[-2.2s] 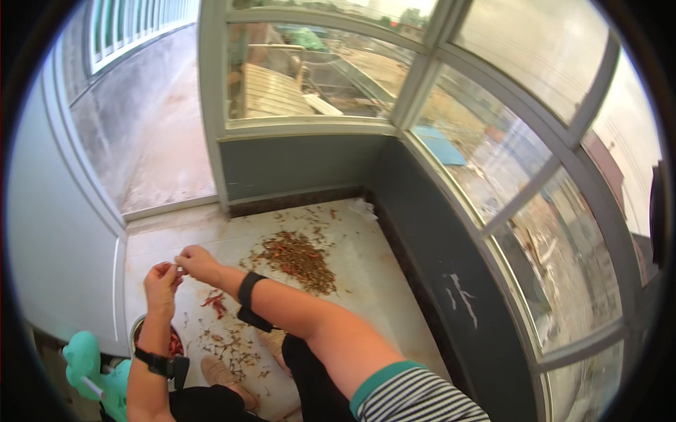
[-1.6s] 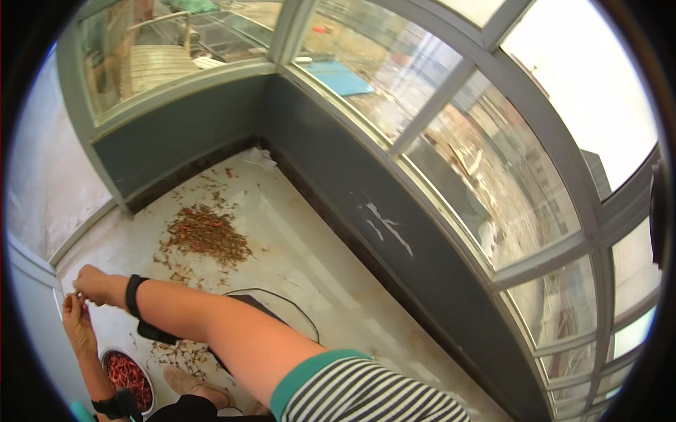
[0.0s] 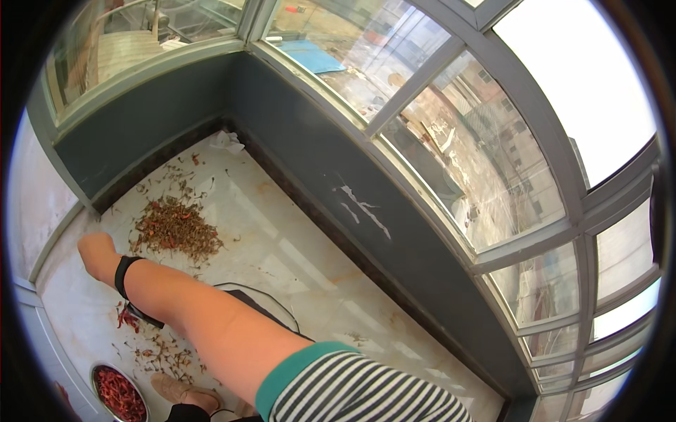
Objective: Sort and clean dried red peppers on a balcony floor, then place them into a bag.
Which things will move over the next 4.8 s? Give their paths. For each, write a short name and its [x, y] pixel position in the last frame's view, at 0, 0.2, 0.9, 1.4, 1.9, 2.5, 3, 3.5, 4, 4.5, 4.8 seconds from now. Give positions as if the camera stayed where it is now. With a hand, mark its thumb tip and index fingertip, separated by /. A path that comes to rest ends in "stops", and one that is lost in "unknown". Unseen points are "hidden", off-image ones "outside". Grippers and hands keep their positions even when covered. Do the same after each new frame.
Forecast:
dried red pepper: hidden hidden [123, 321] [123, 321] [116, 313] [124, 312] [112, 338] [103, 334] stops
right hand: [97, 263]/[94, 261] [94, 256]/[92, 256] [125, 288]/[127, 286] [121, 311]/[118, 308] [122, 315]/[119, 314] [129, 311]/[127, 309] [110, 329]/[108, 328] [104, 326]/[99, 323] [103, 330]/[101, 330] [106, 334]/[108, 334] [101, 326]/[106, 332]

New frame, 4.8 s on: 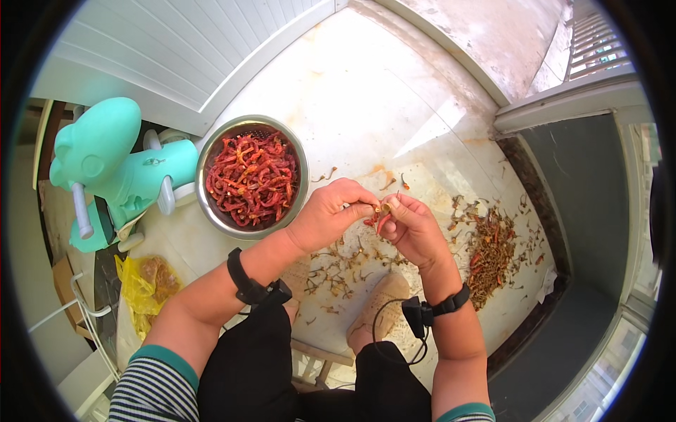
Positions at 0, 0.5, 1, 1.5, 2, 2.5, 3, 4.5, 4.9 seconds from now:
dried red pepper: hidden hidden [432, 215] [405, 212] [371, 216] [371, 222] [354, 218] hidden hidden
dried red pepper: hidden hidden hidden hidden hidden hidden hidden [348, 206] [360, 212]
left hand: [370, 214]/[374, 208] [367, 214]/[368, 204] [242, 163]/[236, 153] [328, 199]/[329, 189] [361, 211]/[366, 219] [364, 226]/[368, 227] [345, 219]/[348, 220] [355, 215]/[358, 213] [352, 211]/[360, 213]
right hand: [394, 200]/[385, 206] [401, 197]/[392, 207] [435, 200]/[431, 206] [401, 217]/[405, 192] [379, 225]/[386, 209] [376, 226]/[377, 221] [383, 220]/[383, 223] [370, 223]/[370, 212] [368, 221]/[369, 212]

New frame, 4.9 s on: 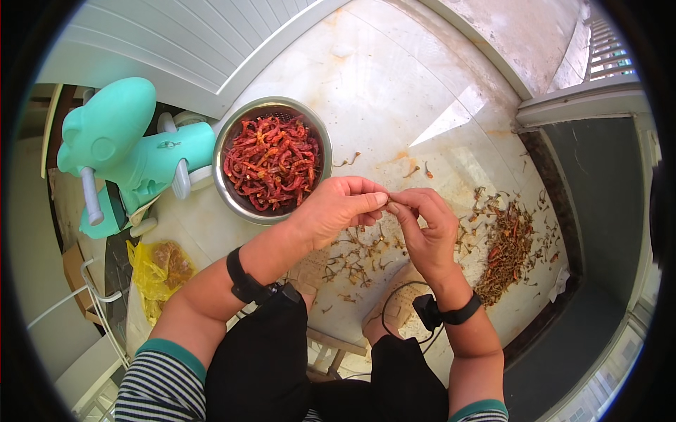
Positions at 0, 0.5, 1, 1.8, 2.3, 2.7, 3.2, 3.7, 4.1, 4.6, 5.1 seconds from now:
dried red pepper: [387, 198] [389, 208] [360, 186] hidden hidden hidden hidden hidden hidden hidden hidden
dried red pepper with orange tip: hidden hidden [405, 203] [405, 203] [401, 203] [394, 194] [404, 192] [412, 187] [392, 185] hidden hidden
left hand: [379, 198]/[386, 200] [378, 207]/[385, 207] [349, 187]/[356, 187] [332, 176]/[334, 157] [363, 204]/[365, 189] [377, 215]/[379, 216] [374, 218]/[376, 216] [380, 218]/[384, 196] [372, 204]/[380, 192] [280, 159]/[278, 136] [350, 197]/[350, 176]
right hand: [395, 209]/[396, 199] [399, 209]/[395, 210] [428, 193]/[420, 199] [408, 210]/[418, 207] [402, 205]/[404, 207] [393, 199]/[393, 199] [394, 201]/[386, 206] [413, 192]/[399, 206] [395, 198]/[378, 213] [414, 210]/[417, 198] [405, 209]/[410, 207]

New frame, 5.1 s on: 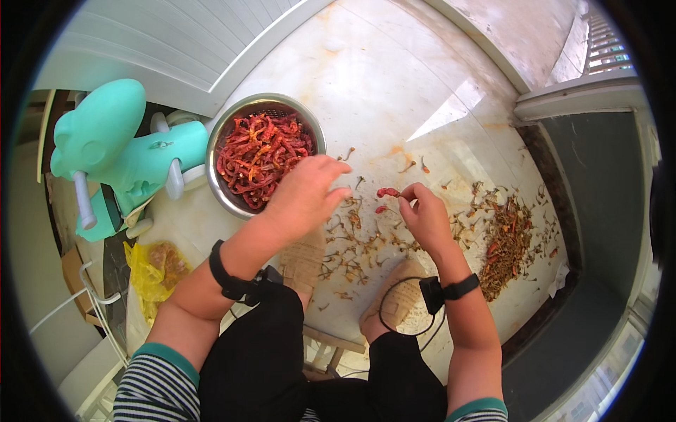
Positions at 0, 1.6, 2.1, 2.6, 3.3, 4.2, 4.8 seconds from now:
left hand: [346, 194]/[346, 172] [283, 156]/[277, 146] [340, 196]/[338, 179] [369, 213]/[369, 205] [373, 216]/[371, 214] [333, 185]/[335, 186] [279, 170]/[281, 153]
right hand: [404, 205]/[408, 203] [442, 203]/[447, 198] [392, 216]/[396, 211] [376, 217]/[377, 210] [385, 222]/[385, 218] [411, 218]/[411, 214] [479, 217]/[482, 210]

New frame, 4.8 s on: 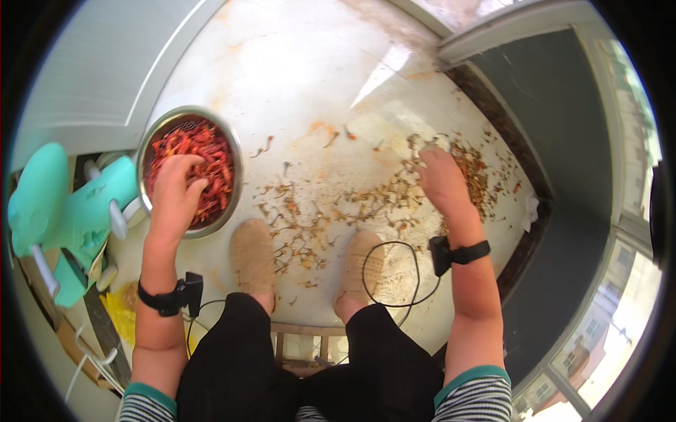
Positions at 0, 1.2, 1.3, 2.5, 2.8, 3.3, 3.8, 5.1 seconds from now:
loose pepper stems: [322, 216] [324, 204] [325, 204] [358, 195] [342, 196] [403, 205] [442, 197] [454, 220]
left hand: [198, 183]/[195, 166] [210, 179]/[204, 162] [211, 177]/[206, 160] [203, 191]/[203, 174] [220, 187]/[219, 171] [232, 196]/[230, 180] [231, 198]/[233, 183] [249, 214]/[253, 199]
right hand: [418, 170]/[419, 163] [305, 280]/[293, 274] [305, 292]/[293, 289] [399, 153]/[400, 151] [338, 181]/[329, 157] [380, 212]/[375, 212] [321, 213]/[308, 209] [442, 244]/[457, 243]

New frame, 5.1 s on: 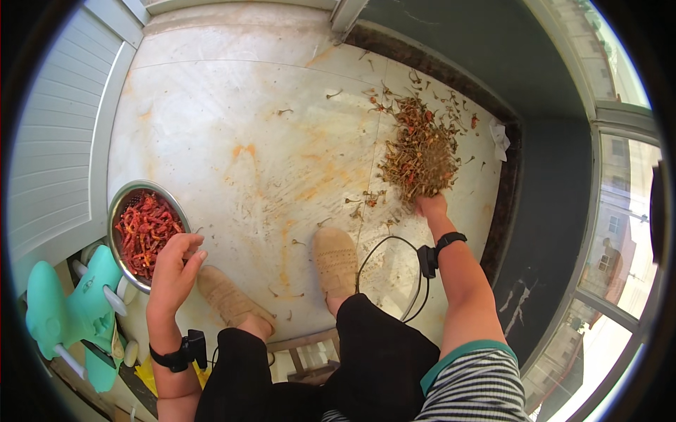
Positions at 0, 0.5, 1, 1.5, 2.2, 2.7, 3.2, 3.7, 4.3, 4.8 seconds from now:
steel bowl of red peppers: [150, 235] [150, 235] [150, 235] [150, 235] [150, 235] [153, 241] [151, 240] [142, 303] [151, 392] [139, 397]
yellow plastic bag: [148, 371] [148, 371] [148, 371] [148, 371] [148, 371] [148, 371] [174, 398] [177, 412] outside outside
loose pepper stems: [414, 179] [400, 161] [400, 161] [400, 161] [400, 161] hidden hidden hidden hidden hidden
left hand: [199, 259]/[198, 244] [202, 262]/[200, 248] [208, 264]/[206, 249] [207, 262]/[205, 253] [196, 301]/[191, 288] [178, 361]/[174, 356] [164, 398]/[159, 406] [202, 388]/[205, 384] [243, 414]/[242, 409] [182, 408]/[192, 407]
right hand: [414, 207]/[431, 200] [357, 225]/[346, 216] [393, 238]/[385, 238] [365, 188]/[360, 180] [249, 225]/[246, 208] [192, 220]/[194, 217] [192, 219]/[190, 216] [170, 271]/[173, 269] [141, 382]/[145, 366] [125, 390]/[126, 377]

